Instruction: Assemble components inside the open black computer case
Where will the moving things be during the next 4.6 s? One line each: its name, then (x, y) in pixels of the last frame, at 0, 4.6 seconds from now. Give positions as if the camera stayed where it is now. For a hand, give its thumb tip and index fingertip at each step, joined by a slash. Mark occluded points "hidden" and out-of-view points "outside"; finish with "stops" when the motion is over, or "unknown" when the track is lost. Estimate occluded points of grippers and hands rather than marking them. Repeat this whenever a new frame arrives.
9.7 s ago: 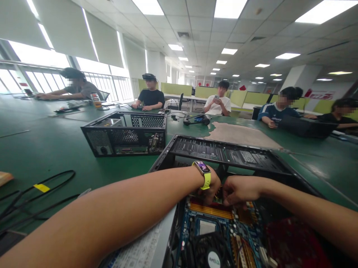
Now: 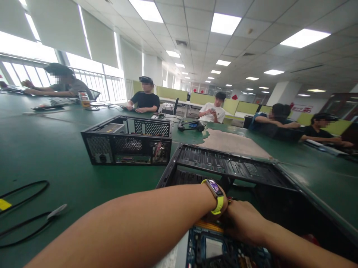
small black computer case with perforated panel: (130, 141) (218, 233)
left hand: (221, 220)/(216, 213) outside

